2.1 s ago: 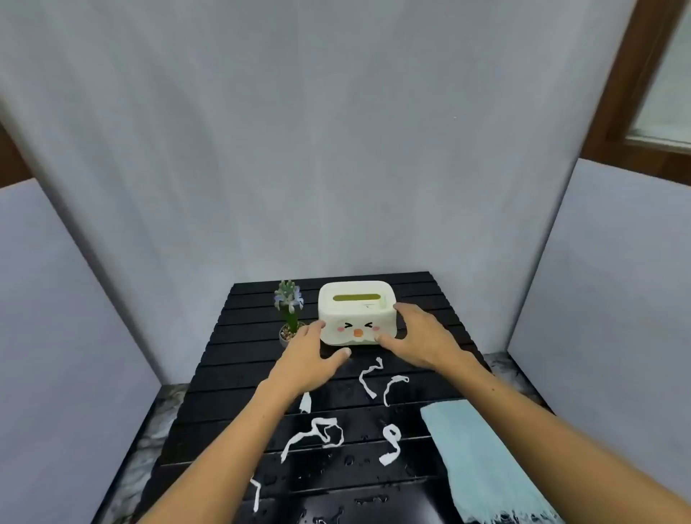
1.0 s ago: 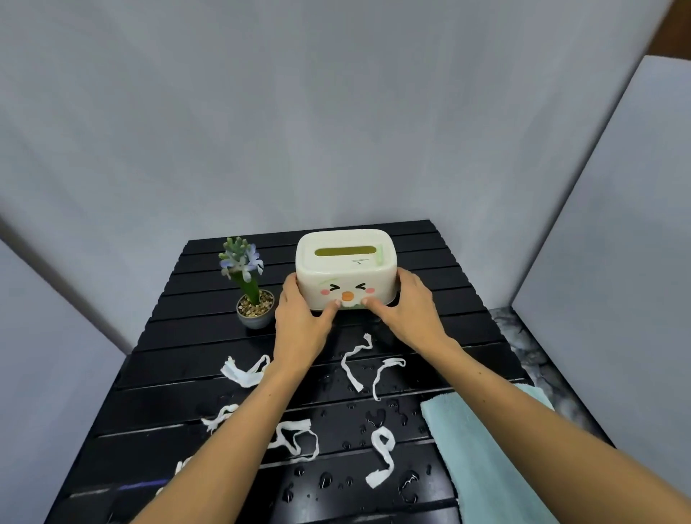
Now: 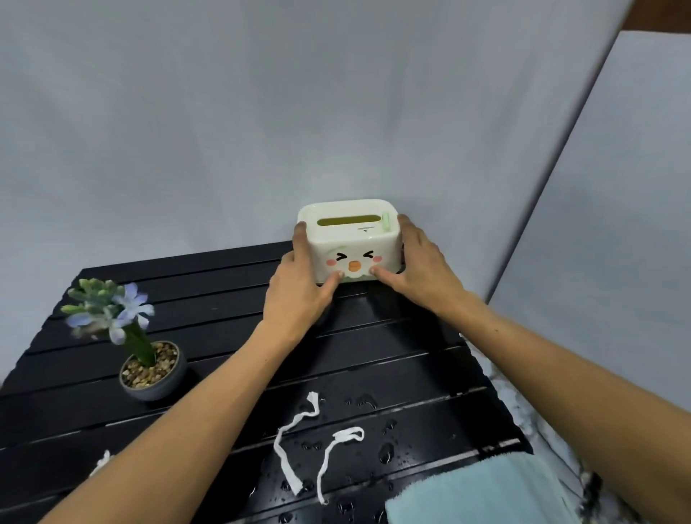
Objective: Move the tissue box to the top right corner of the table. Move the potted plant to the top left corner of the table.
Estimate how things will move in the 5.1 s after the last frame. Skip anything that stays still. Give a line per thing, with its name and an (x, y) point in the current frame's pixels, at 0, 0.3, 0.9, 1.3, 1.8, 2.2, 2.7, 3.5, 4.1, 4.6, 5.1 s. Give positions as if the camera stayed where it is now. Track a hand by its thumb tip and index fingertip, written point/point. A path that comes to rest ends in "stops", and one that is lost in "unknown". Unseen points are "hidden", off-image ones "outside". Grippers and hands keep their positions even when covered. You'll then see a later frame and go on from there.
small potted plant with blue flowers: (138, 347) (138, 347) (138, 347) (138, 347) (138, 347) (138, 347) (163, 337) (265, 253) (274, 239) stops
left hand: (341, 270)/(303, 221) (345, 258)/(308, 214) (341, 277)/(305, 234) (309, 357)/(276, 312) (170, 433)/(142, 389) (154, 408)/(111, 365) (196, 375)/(160, 337) (290, 291)/(261, 260) (297, 275)/(270, 246) (278, 298)/(239, 268) (218, 400)/(195, 365)
right hand: (372, 269)/(398, 214) (374, 259)/(395, 207) (377, 262)/(403, 212) (326, 334)/(352, 277) (223, 399)/(261, 327) (188, 403)/(229, 336) (218, 380)/(249, 319) (299, 325)/(318, 285) (301, 327)/(319, 287) (302, 325)/(321, 289) (315, 418)/(340, 351)

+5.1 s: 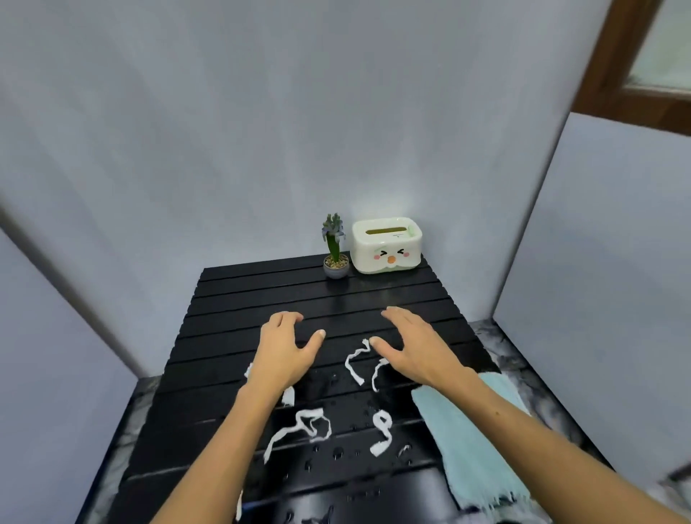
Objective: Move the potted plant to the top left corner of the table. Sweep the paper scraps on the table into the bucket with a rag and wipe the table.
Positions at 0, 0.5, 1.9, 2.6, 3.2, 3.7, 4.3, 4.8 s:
light blue rag: (470, 443) (470, 443) (400, 433) (286, 444) (434, 409) (445, 379) (339, 374) (280, 437)
looped white paper strip: (382, 430) (382, 430) (341, 434) (292, 461) (241, 488) (241, 488) (241, 488) hidden
wide folded white paper strip: (288, 395) (288, 395) (288, 395) (288, 395) (288, 395) (288, 395) (265, 381) hidden
crumpled thin white paper strip: (240, 505) (240, 505) (240, 505) (206, 475) (207, 468) (207, 468) (207, 468) hidden
left hand: (321, 328)/(302, 314) (276, 514)/(258, 484) outside/(209, 487) outside/(194, 485) (197, 517)/(163, 477) (206, 517)/(173, 473) (216, 516)/(175, 469) (201, 517)/(164, 470)
right hand: (373, 338)/(384, 310) (418, 449)/(420, 410) (370, 438)/(375, 406) (249, 462)/(242, 455) (430, 405)/(421, 403) (419, 372)/(426, 355) (309, 373)/(305, 361) (250, 440)/(260, 462)

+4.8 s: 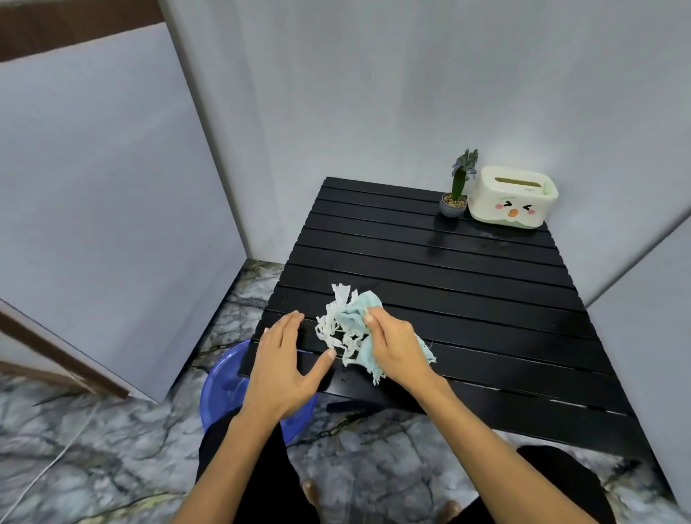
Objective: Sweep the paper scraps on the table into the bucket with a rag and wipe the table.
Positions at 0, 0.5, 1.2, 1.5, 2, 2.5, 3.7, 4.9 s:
light blue rag: (373, 330) (428, 303) (397, 324) (413, 362) (395, 345) (304, 332) (337, 312) (294, 304)
left hand: (329, 350)/(301, 312) (297, 340)/(275, 314) (295, 340)/(275, 312) (296, 343)/(274, 311) (257, 345)/(246, 320) (224, 354)/(217, 334) (249, 333)/(242, 311) (246, 347)/(236, 324)
right hand: (368, 314)/(371, 333) (442, 278)/(434, 298) (402, 302)/(407, 324) (390, 364)/(394, 358) (382, 331)/(391, 323) (292, 314)/(297, 313) (346, 286)/(338, 291) (295, 282)/(292, 297)

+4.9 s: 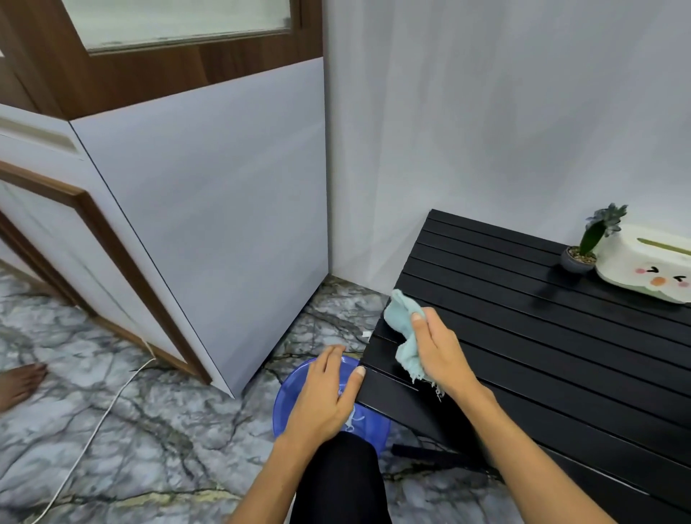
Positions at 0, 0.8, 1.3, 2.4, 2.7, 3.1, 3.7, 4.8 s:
light blue rag: (411, 337) (378, 327) (406, 353) (485, 405) (473, 366) (476, 384) (445, 321) (501, 382)
left hand: (360, 371)/(343, 343) (357, 368)/(342, 342) (357, 366)/(343, 340) (414, 363)/(398, 328) (414, 364)/(399, 327) (416, 358)/(397, 322) (421, 346)/(400, 313) (419, 345)/(399, 316)
right hand: (416, 314)/(409, 328) (381, 300)/(375, 319) (401, 337)/(405, 356) (469, 405)/(482, 374) (439, 355)/(464, 327) (456, 379)/(472, 343) (421, 314)/(427, 288) (497, 372)/(503, 341)

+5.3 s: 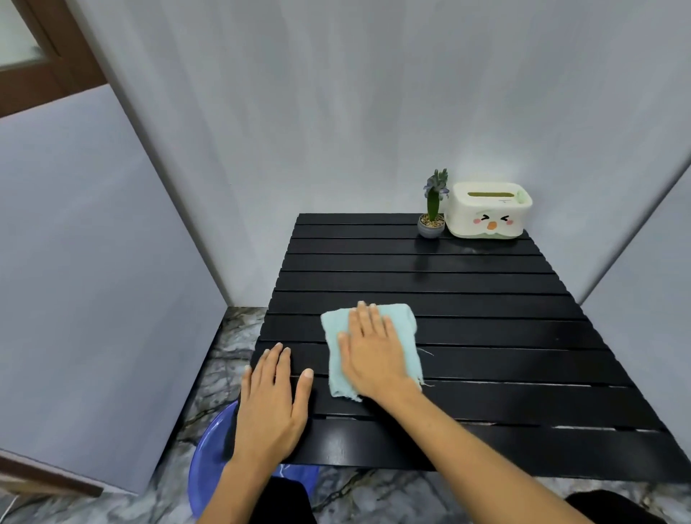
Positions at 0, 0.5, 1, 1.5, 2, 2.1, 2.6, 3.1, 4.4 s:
light blue rag: (370, 346) (446, 360) (385, 349) (460, 392) (417, 376) (420, 395) (488, 402) (448, 344) (539, 408)
left hand: (304, 373)/(286, 346) (316, 376)/(295, 347) (322, 376)/(298, 345) (356, 389)/(338, 353) (373, 371)/(355, 343) (376, 369)/(357, 341) (392, 382)/(368, 349) (401, 380)/(375, 346) (468, 383)/(438, 345)
right hand: (344, 333)/(357, 305) (425, 357)/(436, 324) (361, 349)/(362, 318) (445, 396)/(447, 354) (395, 378)/(397, 340) (398, 402)/(393, 362) (472, 403)/(469, 360) (428, 342)/(426, 311) (537, 419)/(524, 374)

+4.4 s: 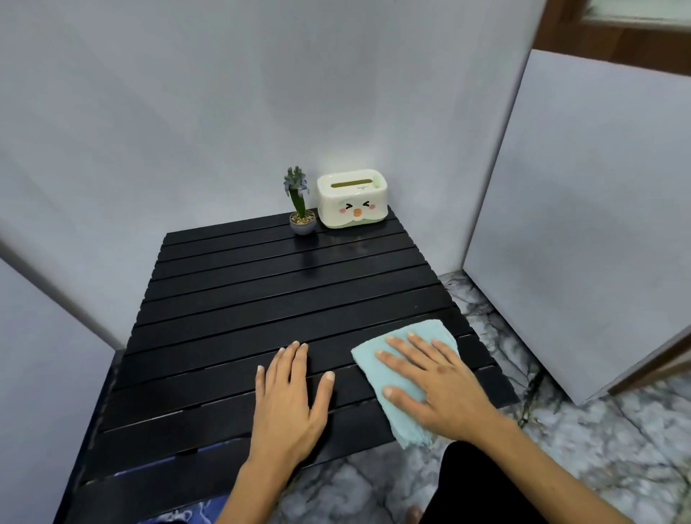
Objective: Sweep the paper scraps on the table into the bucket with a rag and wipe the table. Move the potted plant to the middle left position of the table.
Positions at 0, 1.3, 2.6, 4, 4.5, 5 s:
small potted plant with blue flowers: (299, 204) (299, 204) (299, 204) (236, 258) (231, 265) (232, 265)
light blue rag: (410, 373) (441, 358) (402, 311) stops
left hand: (326, 373)/(303, 343) (361, 376)/(334, 335) (306, 242)/(285, 217) (255, 285)/(233, 263) (251, 290)/(225, 268) (251, 297)/(216, 271)
right hand: (390, 388)/(380, 349) (397, 367)/(399, 332) (313, 252)/(322, 228) (285, 286)/(291, 260) stops

